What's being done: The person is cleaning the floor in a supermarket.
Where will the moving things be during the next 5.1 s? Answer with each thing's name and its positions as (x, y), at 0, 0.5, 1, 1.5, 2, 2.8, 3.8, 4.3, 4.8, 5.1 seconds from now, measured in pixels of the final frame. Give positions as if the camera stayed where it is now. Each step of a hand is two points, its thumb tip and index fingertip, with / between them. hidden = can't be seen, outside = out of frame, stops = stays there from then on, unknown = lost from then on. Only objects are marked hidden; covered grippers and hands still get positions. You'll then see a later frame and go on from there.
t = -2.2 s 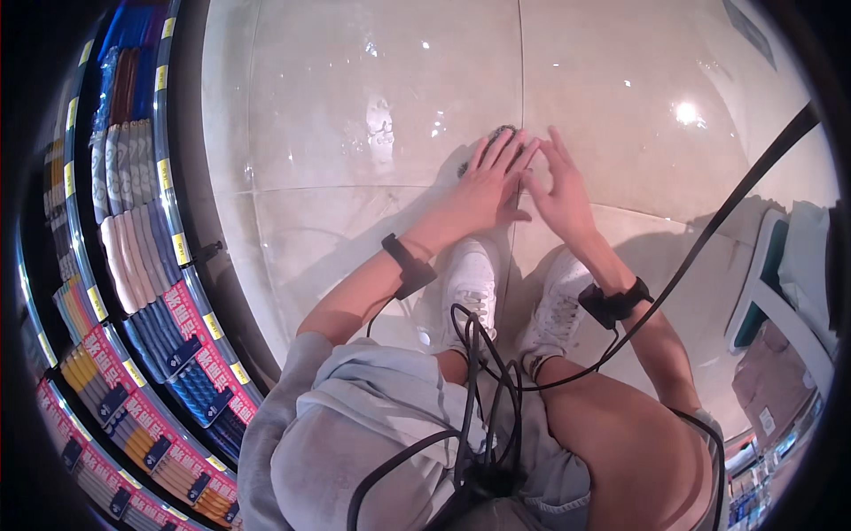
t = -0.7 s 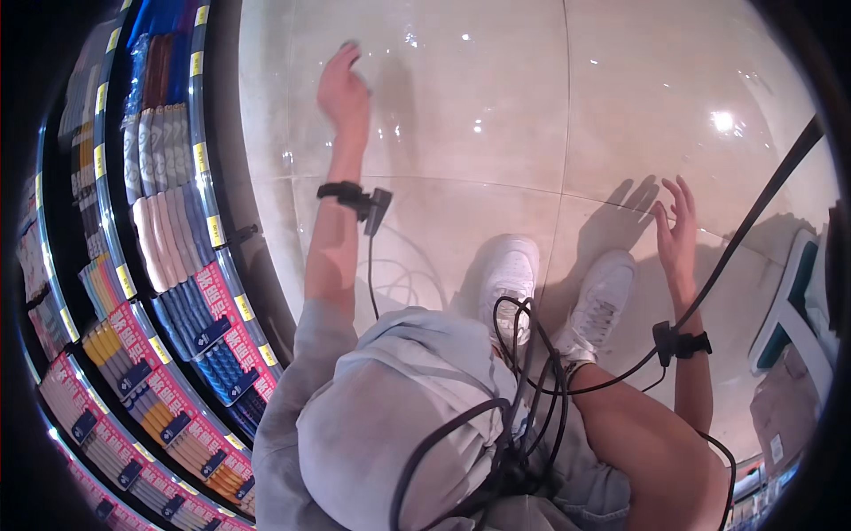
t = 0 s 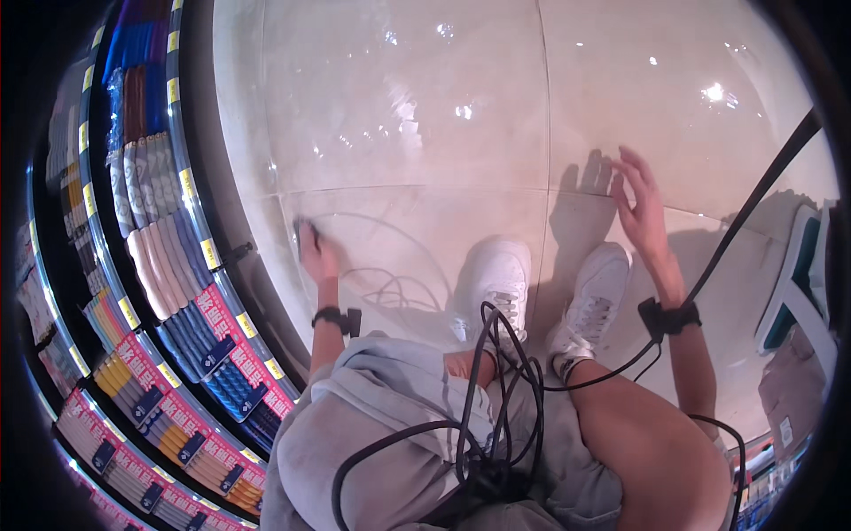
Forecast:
gray scouring pad: (306, 238) (298, 242) (363, 139) (341, 232) (380, 114) (380, 116) (382, 114) (380, 110) hidden hidden
left hand: (322, 236)/(309, 220) (308, 235)/(294, 227) (365, 154)/(365, 136) (338, 233)/(338, 221) (398, 138)/(377, 110) (421, 144)/(386, 109) stops
right hand: (618, 184)/(612, 163) (620, 198)/(614, 177) (628, 223)/(625, 202) (618, 202)/(611, 177) (675, 93)/(672, 53) unknown

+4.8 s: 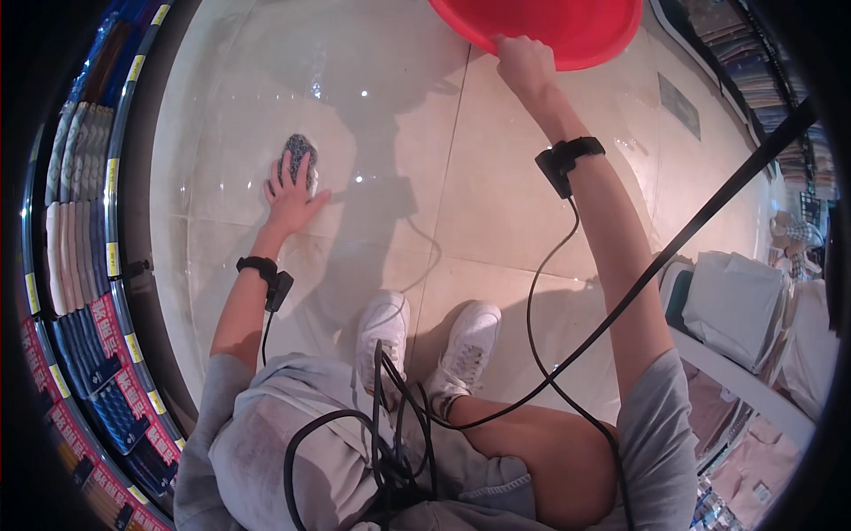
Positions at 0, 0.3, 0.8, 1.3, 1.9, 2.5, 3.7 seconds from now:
red plastic bucket: (536, 19) (521, 26) (484, 35) (488, 37) (517, 34) (535, 44) (488, 55)
right hand: (509, 54)/(502, 49) (511, 70)/(497, 58) (501, 84)/(496, 76) (503, 86)/(499, 78) (510, 70)/(505, 66) (516, 85)/(506, 70) (506, 92)/(496, 81)

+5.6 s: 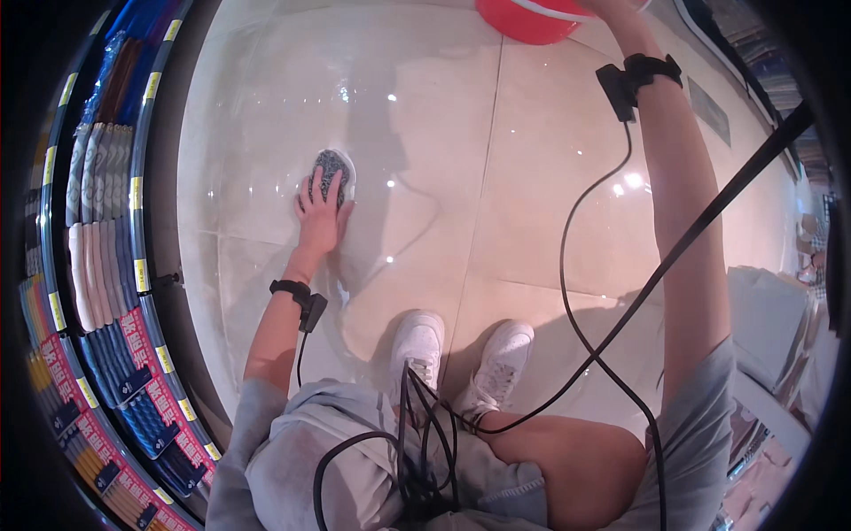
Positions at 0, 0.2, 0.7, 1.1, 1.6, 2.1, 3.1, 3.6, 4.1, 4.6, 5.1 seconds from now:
gray scouring pad: (330, 175) (306, 180) (400, 152) (270, 313) (283, 201) (250, 186) (268, 227) (264, 356) (248, 224) (256, 239) (267, 258)
red plastic bucket: (535, 11) (528, 38) (528, 38) (528, 38) (528, 38) (528, 38) (528, 38) (528, 38) hidden hidden hidden
left hand: (350, 205)/(338, 173) (314, 196)/(310, 179) (408, 182)/(414, 159) (285, 331)/(281, 312) (296, 208)/(289, 188) (261, 200)/(251, 179) (278, 226)/(269, 217) (248, 344)/(257, 350) (249, 208)/(238, 213) (258, 370)/(266, 368) (261, 237)/(264, 246)
right hand: outside (616, 20)/outside (660, 208)/(661, 190) (624, 178)/(624, 159) (617, 197)/(614, 179) (610, 220)/(608, 203) (602, 239)/(598, 224) (599, 237)/(596, 226) (584, 246)/(580, 240) (590, 255)/(584, 250) (569, 212)/(563, 200)

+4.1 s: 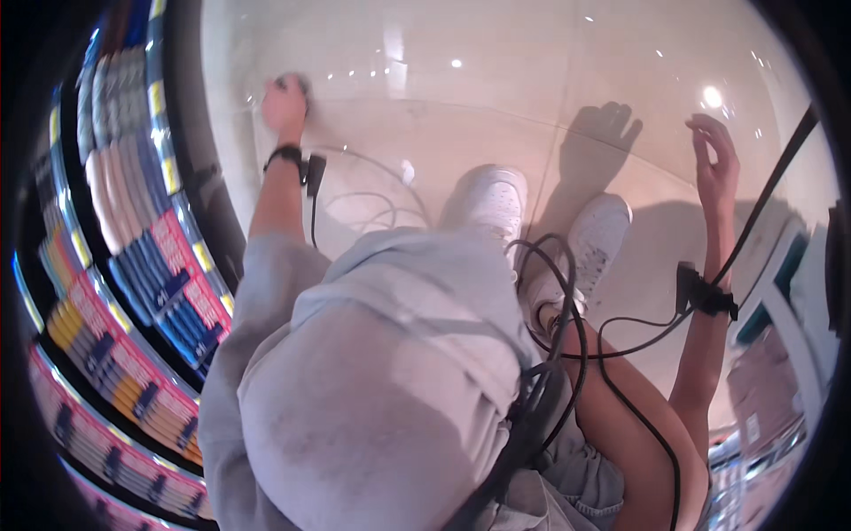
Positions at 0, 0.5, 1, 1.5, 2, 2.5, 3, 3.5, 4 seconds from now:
gray scouring pad: (294, 93) (302, 104) (313, 118) (390, 156) (396, 102) (426, 130) (431, 135) (412, 113) (334, 82)
left hand: (293, 75)/(281, 85) (311, 251)/(320, 249) (305, 95)/(310, 107) (396, 149)/(389, 149) (416, 111)/(404, 100) (426, 147)/(435, 135) (417, 144)/(428, 134) (405, 124)/(415, 108) (346, 78)/(334, 68)
right hand: (699, 130)/(695, 123) (702, 145)/(696, 138) (685, 84)/(678, 70) (703, 168)/(699, 158) (678, 100)/(671, 90) (662, 120)/(656, 112) (654, 109)/(648, 99) (660, 109)/(655, 99) (675, 127)/(669, 118)

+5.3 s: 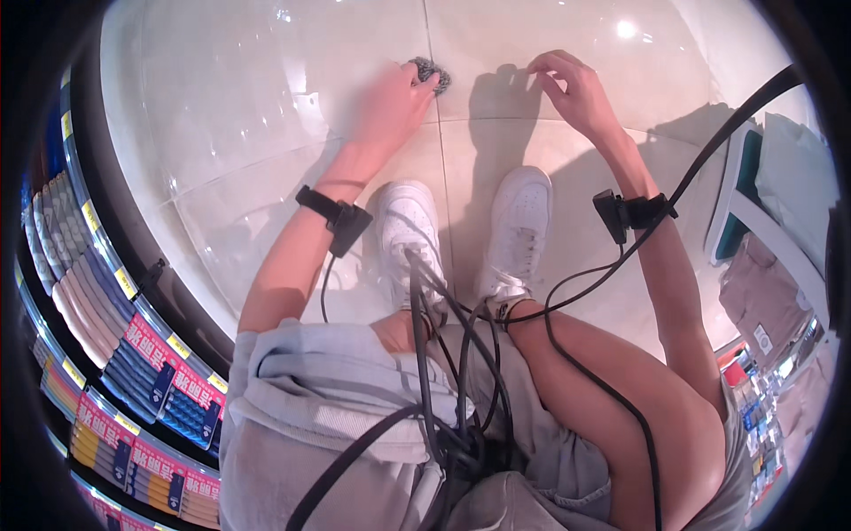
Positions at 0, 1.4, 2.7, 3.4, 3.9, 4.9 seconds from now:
gray scouring pad: (427, 77) outside (687, 46) outside (601, 63) outside
left hand: (434, 92)/(435, 85) (390, 81)/(338, 25) (381, 84)/(338, 27) (376, 89)/(335, 27) (386, 84)/(340, 25) (373, 62)/(344, 23)
right hand: (543, 76)/(534, 69) outside (673, 49)/(681, 37) outside (611, 103)/(585, 71) outside

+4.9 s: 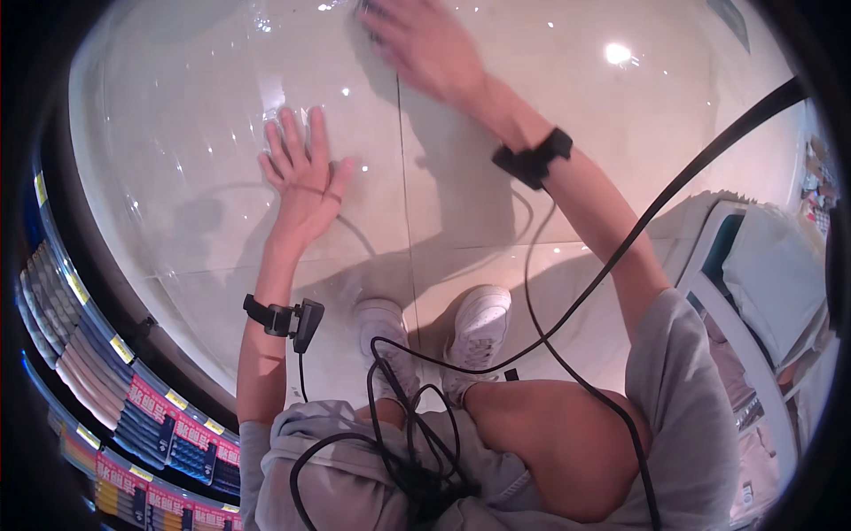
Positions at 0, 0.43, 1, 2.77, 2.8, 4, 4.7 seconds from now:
gray scouring pad: (376, 23) (528, 218) (619, 209) (649, 257) (654, 245) (645, 228) (669, 218)
left hand: (348, 162)/(316, 113) (342, 148)/(318, 102) (347, 137)/(318, 93) (298, 129)/(281, 96) (304, 130)/(286, 98) (316, 138)/(285, 104) (321, 123)/(292, 95)
right hand: (388, 38)/(374, 1) (523, 254)/(507, 232) (614, 232)/(616, 216) (631, 267)/(643, 250) (642, 257)/(653, 239) (639, 237)/(648, 216) (652, 229)/(660, 210)

